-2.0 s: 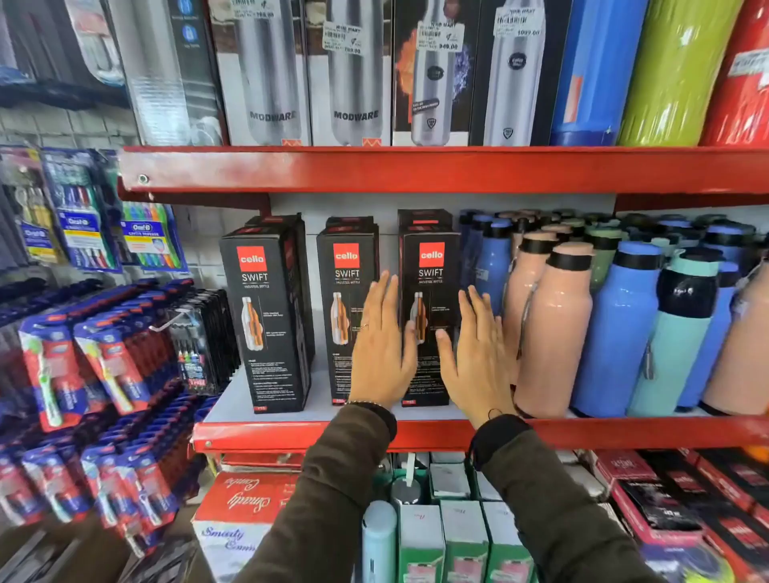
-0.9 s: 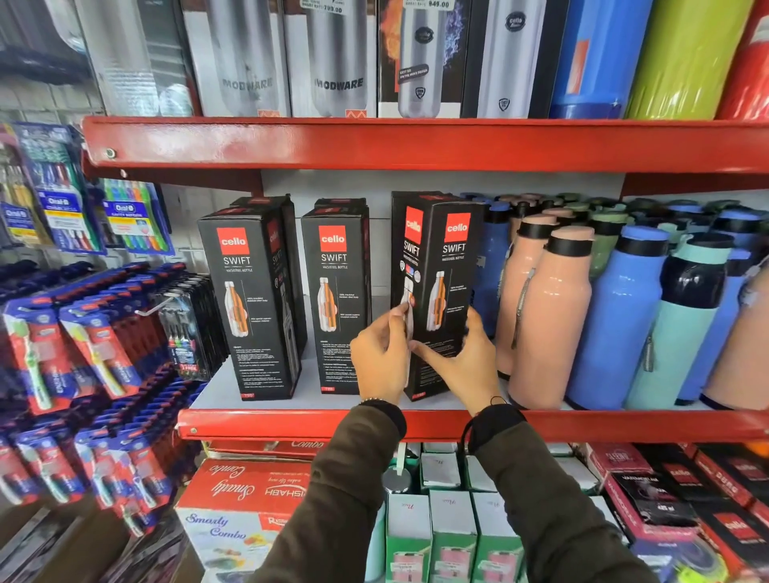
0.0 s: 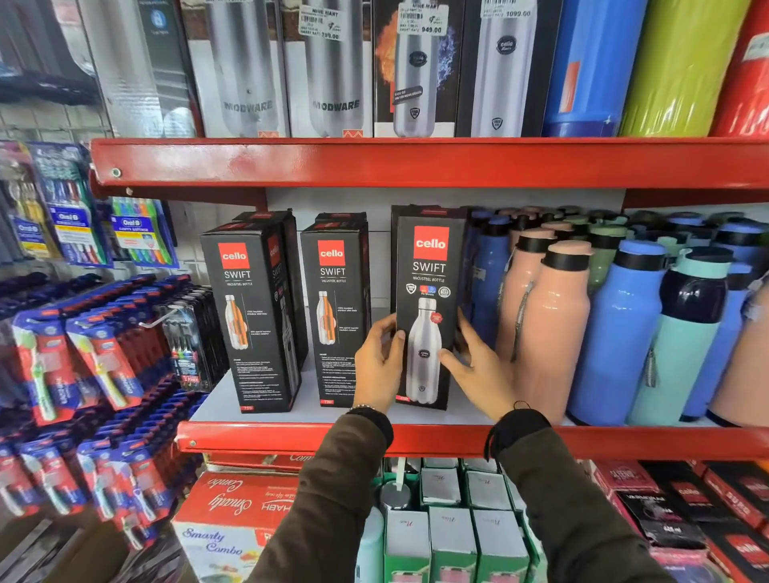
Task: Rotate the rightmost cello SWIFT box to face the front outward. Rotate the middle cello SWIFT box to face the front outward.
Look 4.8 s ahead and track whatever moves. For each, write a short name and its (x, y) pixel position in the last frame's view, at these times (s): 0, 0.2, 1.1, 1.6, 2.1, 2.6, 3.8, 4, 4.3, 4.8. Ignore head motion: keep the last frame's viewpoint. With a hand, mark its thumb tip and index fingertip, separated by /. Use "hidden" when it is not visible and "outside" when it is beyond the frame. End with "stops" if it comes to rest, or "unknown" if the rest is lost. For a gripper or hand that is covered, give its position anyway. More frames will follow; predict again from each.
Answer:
left hand: (398, 337)/(395, 320) (395, 342)/(391, 325) (385, 341)/(382, 318) (323, 335)/(306, 310) (296, 331)/(315, 324) (286, 333)/(306, 327) (308, 351)/(308, 335) (307, 353)/(308, 335) (306, 353)/(307, 333) (251, 349)/(248, 322)
right hand: (438, 353)/(452, 306) (436, 357)/(443, 316) (436, 348)/(447, 333) (364, 352)/(373, 327) (334, 360)/(361, 330) (316, 357)/(366, 325) (356, 361)/(360, 323) (355, 359)/(359, 324) (354, 359)/(363, 336) (305, 353)/(311, 334)

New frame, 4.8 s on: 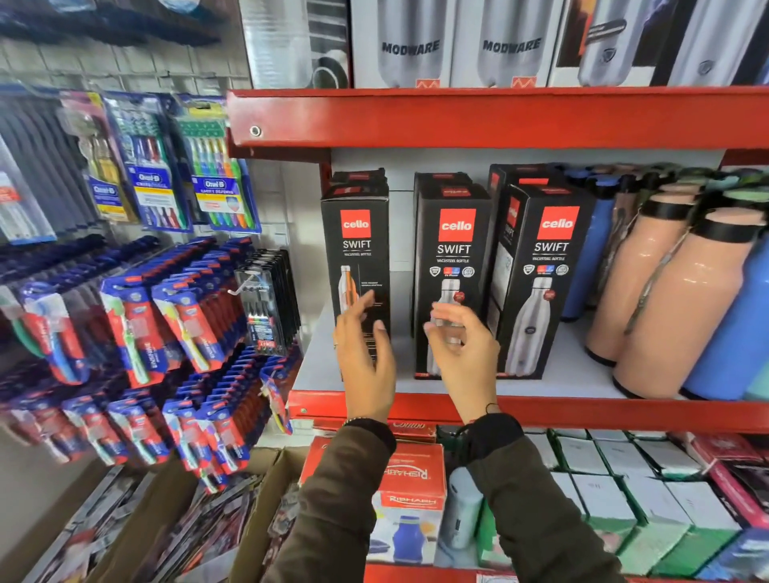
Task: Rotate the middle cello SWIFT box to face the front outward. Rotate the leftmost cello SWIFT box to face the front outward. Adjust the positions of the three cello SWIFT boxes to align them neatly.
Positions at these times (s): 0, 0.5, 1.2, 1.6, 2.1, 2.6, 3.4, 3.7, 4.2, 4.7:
black cello SWIFT bottle box: (359, 286) (363, 287) (358, 286) (344, 287) (351, 288) (354, 296) stops
left hand: (377, 323)/(371, 295) (320, 316)/(341, 304) (310, 310)/(313, 292) (317, 318)/(325, 302) (323, 322)/(329, 304) (326, 331)/(328, 314) (317, 351)/(316, 334) (359, 352)/(360, 334) (422, 328)/(410, 308) (416, 339)/(408, 322)
right hand: (429, 327)/(433, 307) (368, 341)/(382, 309) (344, 339)/(370, 302) (360, 332)/(383, 289) (374, 328)/(381, 291) (374, 330)/(381, 310) (409, 341)/(418, 319) (462, 332)/(476, 309) (468, 328)/(472, 314) (472, 339)/(470, 325)

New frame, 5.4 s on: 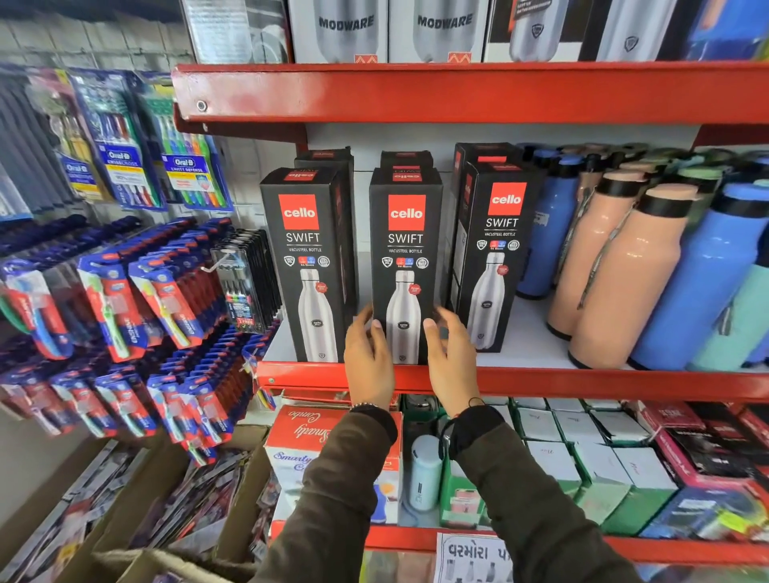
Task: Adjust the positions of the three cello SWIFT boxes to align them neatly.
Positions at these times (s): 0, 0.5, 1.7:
black cello SWIFT bottle box: (494, 261) (494, 261) (501, 279)
left hand: (373, 322)/(366, 305) (465, 306)/(464, 276) (465, 318)/(459, 310)
right hand: (430, 321)/(434, 306) (513, 298)/(526, 281) (525, 323)/(518, 315)

